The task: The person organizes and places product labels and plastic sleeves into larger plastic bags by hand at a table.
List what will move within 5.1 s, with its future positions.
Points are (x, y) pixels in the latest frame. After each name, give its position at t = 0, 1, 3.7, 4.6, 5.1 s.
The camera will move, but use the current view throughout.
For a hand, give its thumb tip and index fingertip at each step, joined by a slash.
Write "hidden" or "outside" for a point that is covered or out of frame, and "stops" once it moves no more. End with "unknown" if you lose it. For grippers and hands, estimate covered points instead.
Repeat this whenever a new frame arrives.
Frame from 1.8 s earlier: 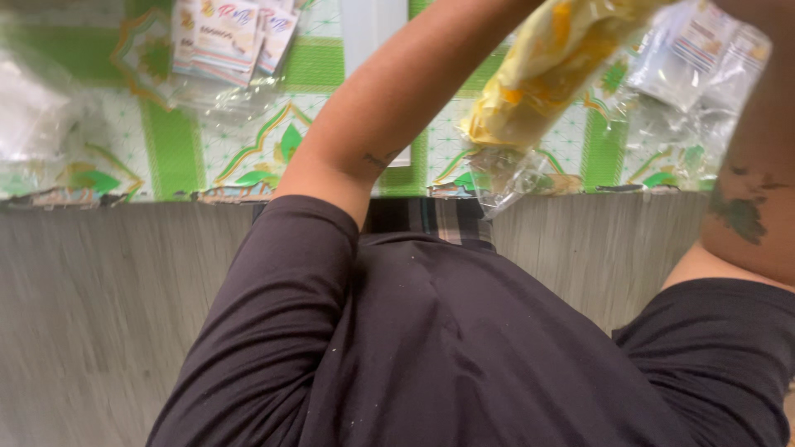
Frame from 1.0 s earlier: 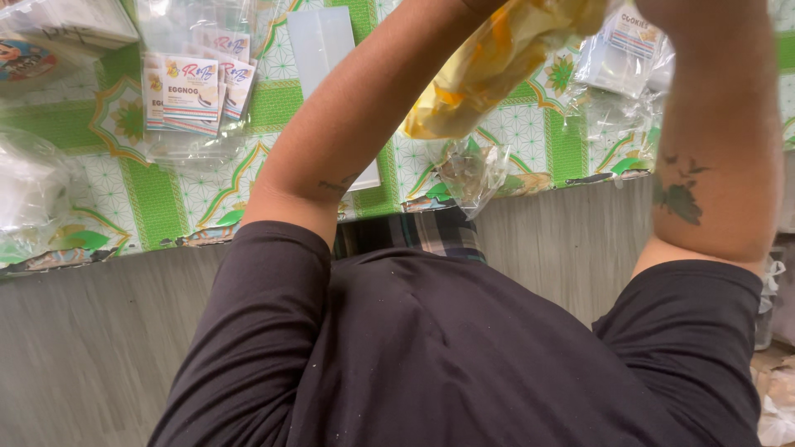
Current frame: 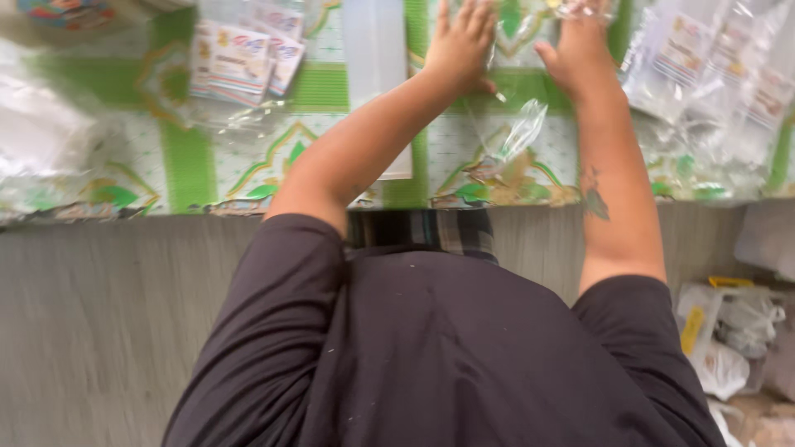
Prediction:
yellow plastic packet: (540, 10) outside stops
left hand: (491, 95)/(491, 9) (268, 103)/(225, 54) unknown
right hand: (539, 42)/outside (383, 107)/(386, 66) (435, 116)/(451, 103) (450, 119)/(458, 101) (356, 166)/(352, 153)

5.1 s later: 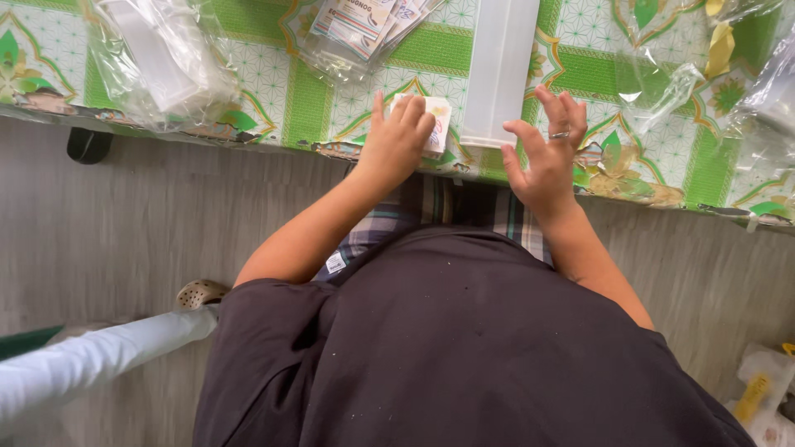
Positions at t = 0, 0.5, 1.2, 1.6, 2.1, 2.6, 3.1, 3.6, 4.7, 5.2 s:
bunch of clear sleeves with eggnog labels: (369, 17) (369, 17) (413, 8) outside (548, 28) (346, 125) (375, 125) (451, 101) (630, 175) (632, 115)
stack of cookies labels: (422, 123) (447, 127) (447, 127) (447, 127) (447, 127) (447, 127) (447, 127) hidden (399, 98) (347, 54)
left hand: (424, 140)/(425, 118) (397, 65)/outside (412, 37)/outside outside (538, 92)/(536, 75) (323, 149)/(213, 30) (391, 154)/(301, 55) (457, 135)/(427, 18) (433, 127)/(425, 82) (441, 80)/(416, 16)
right hand: (509, 146)/(513, 132) (596, 145)/(617, 124) (627, 149)/(661, 123) (629, 151)/(658, 133) (555, 125)/(569, 92) (463, 162)/(447, 119) (478, 152)/(467, 110) (496, 181)/(501, 98) (622, 225)/(622, 191) (607, 189)/(624, 138)

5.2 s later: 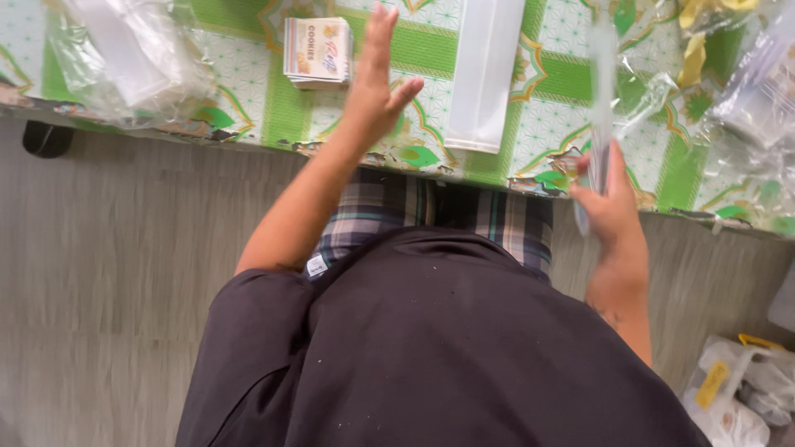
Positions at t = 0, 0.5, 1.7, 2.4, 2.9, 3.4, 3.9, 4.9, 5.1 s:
bunch of clear sleeves with eggnog labels: (601, 118) (544, 61) (630, 177) (534, 88) (436, 92) (501, 112) (446, 123) (482, 110) (480, 116)
clear crinkled plastic bag: (640, 75) (640, 75) (507, 60) (379, 33) (379, 33) (379, 33) (456, 41) (455, 17) (453, 14)
left hand: (417, 80)/(391, 16) (454, 72)/(438, 42) (412, 72)/outside (472, 96)/(378, 23) (468, 88)/(470, 51) (377, 85)/(379, 72) (403, 60)/(415, 46) (408, 67)/(441, 38) (412, 63)/(446, 38)
right hand: (578, 189)/(594, 140) (518, 125)/(518, 77) (633, 169)/(652, 137) (532, 178)/(486, 124) (460, 179)/(481, 92) (511, 179)/(513, 96) (497, 193)/(476, 116) (522, 172)/(493, 111) (536, 170)/(494, 116)

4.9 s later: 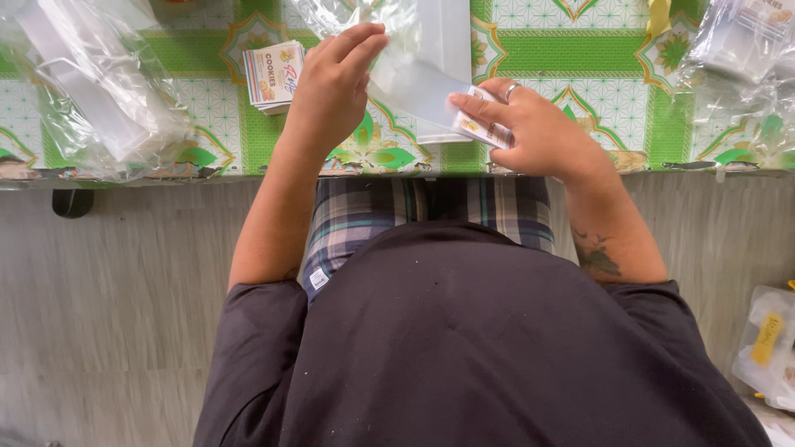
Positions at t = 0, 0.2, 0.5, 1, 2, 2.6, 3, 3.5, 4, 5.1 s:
bunch of clear sleeves with eggnog labels: (441, 99) (441, 106) (449, 99) (442, 114) (438, 66) (439, 58) (489, 50) (407, 126) (364, 90) (556, 24)
clear crinkled plastic bag: (363, 22) (359, 20) (368, 17) (350, 15) outside outside (360, 15) (340, 46) hidden (391, 4)
left hand: (361, 73)/(383, 39) (362, 69)/(386, 38) (367, 64)/(376, 56) (353, 63)/(363, 45) (359, 57)/(377, 12) (363, 53)/(380, 3) (358, 54)/(372, 33) (357, 171)/(410, 55) (387, 81)/(306, 42) (372, 36)/outside
right hand: (495, 152)/(451, 99) (508, 147)/(453, 103) (515, 138)/(458, 99) (507, 138)/(452, 106) (498, 113)/(456, 71) (489, 99)/(455, 62) (507, 110)/(484, 55) (462, 161)/(412, 176) (396, 175)/(393, 84) (494, 123)/(482, 37)

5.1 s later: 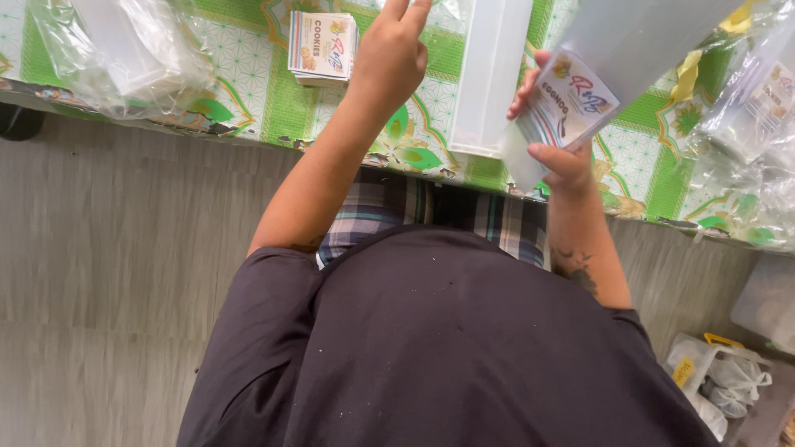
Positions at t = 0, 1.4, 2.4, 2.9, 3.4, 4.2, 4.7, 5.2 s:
bunch of clear sleeves with eggnog labels: (602, 68) (432, 128) (525, 91) (499, 109) (559, 84) (431, 88) (462, 132) (462, 103)
clear crinkled plastic bag: (445, 12) (469, 46) (462, 26) (461, 39) (410, 24) (411, 36) (412, 42) (434, 34)
right hand: (524, 147)/(530, 64) (474, 142)/(461, 85) (517, 150)/(488, 105) (510, 157)/(488, 134) (548, 131)/(517, 102) (433, 167)/(443, 66) (498, 178)/(453, 123) (489, 147)/(461, 85)

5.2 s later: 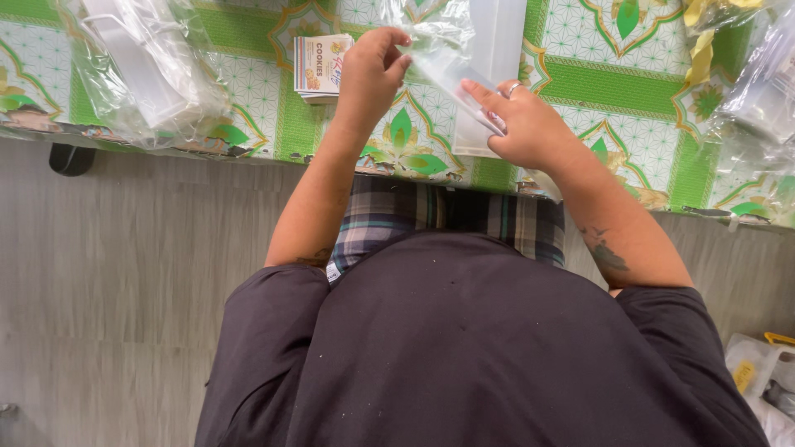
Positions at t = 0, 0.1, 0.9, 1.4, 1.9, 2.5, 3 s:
bunch of clear sleeves with eggnog labels: (466, 97) (466, 92) (484, 47) (462, 71) (465, 78) (454, 106) (453, 109)
clear crinkled plastic bag: (432, 31) (433, 30) outside (440, 20) (456, 55) (444, 90) (448, 88)
left hand: (408, 57)/(404, 45) (412, 54)/(405, 48) (455, 48)/(436, 11) (441, 34)/(452, 18) (447, 40)/(449, 22) unknown
right hand: (496, 139)/(463, 79) (491, 133)/(467, 76) (472, 87)/(468, 21) (442, 140)/(490, 22) (517, 149)/(509, 123) (512, 163)/(500, 134) (493, 166)/(492, 123)

